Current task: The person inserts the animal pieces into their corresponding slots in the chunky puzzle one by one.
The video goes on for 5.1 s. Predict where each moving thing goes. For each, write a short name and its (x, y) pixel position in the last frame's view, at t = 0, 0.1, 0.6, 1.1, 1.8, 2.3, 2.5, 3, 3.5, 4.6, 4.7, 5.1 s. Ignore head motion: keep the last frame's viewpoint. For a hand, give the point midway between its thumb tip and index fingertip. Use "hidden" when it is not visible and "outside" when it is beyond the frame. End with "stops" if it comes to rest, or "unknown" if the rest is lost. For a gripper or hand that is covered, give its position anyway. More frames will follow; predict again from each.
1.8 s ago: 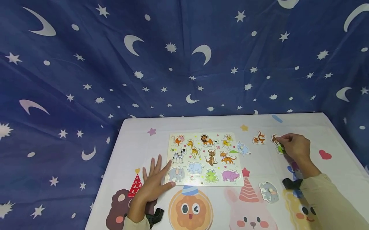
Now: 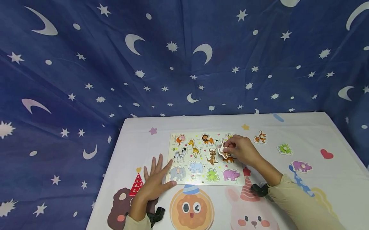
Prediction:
brown kangaroo puzzle piece: (224, 151) (221, 152) (213, 155) stops
right hand: (224, 149) (221, 150) (212, 154) (210, 157) (211, 157) (210, 157) (211, 155) (230, 140) (255, 133) (260, 136) stops

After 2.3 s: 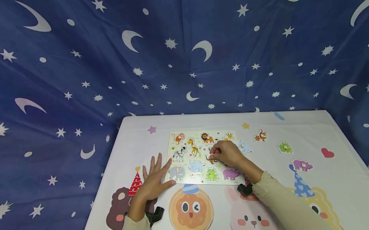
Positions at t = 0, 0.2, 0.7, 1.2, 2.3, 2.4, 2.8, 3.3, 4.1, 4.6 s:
orange tiger puzzle piece: (261, 136) (261, 136) (261, 136) (261, 136) (260, 136) (260, 136) (261, 137) (261, 140) (250, 143) (236, 152)
right hand: (210, 157) (211, 154) (230, 139) (255, 132) (260, 135) (260, 135) (261, 136) (262, 139) (251, 145) (237, 153)

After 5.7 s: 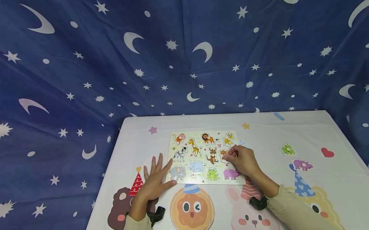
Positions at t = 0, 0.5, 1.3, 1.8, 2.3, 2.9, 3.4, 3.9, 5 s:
gray elephant puzzle piece: (270, 190) (270, 190) (270, 190) (270, 190) (270, 190) (270, 191) (268, 180) (267, 177) (257, 168)
right hand: (226, 157) (227, 158) (230, 156) (247, 159) (262, 179) (271, 190) (266, 179) (265, 175) (255, 167)

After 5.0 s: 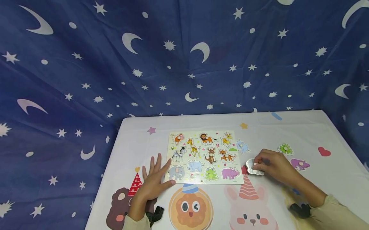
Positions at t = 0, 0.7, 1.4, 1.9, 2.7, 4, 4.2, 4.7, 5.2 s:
gray elephant puzzle piece: (255, 167) (210, 165) (182, 171) (177, 172) stops
right hand: (253, 166) (208, 165) (180, 171) (175, 171) (173, 173) (237, 141) (242, 144) stops

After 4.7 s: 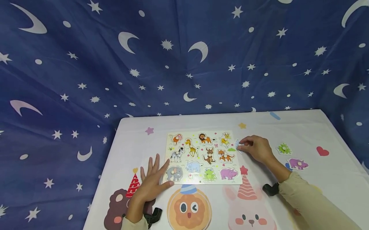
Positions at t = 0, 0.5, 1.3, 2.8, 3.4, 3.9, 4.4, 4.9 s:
light blue rhino puzzle piece: (239, 146) (239, 145) (243, 150) (191, 166) stops
right hand: (239, 146) (239, 146) (244, 149) (192, 166) (191, 168) (191, 168) (194, 166) (223, 152)

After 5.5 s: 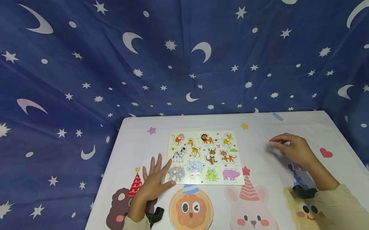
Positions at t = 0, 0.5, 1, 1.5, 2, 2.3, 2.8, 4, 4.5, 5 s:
green frog puzzle piece: (287, 150) (287, 150) (286, 151) (284, 151) (283, 151) (276, 149) (247, 156) (209, 174) stops
right hand: (270, 142) (284, 144) (284, 150) (283, 150) (282, 149) (275, 148) (246, 156) (209, 175) stops

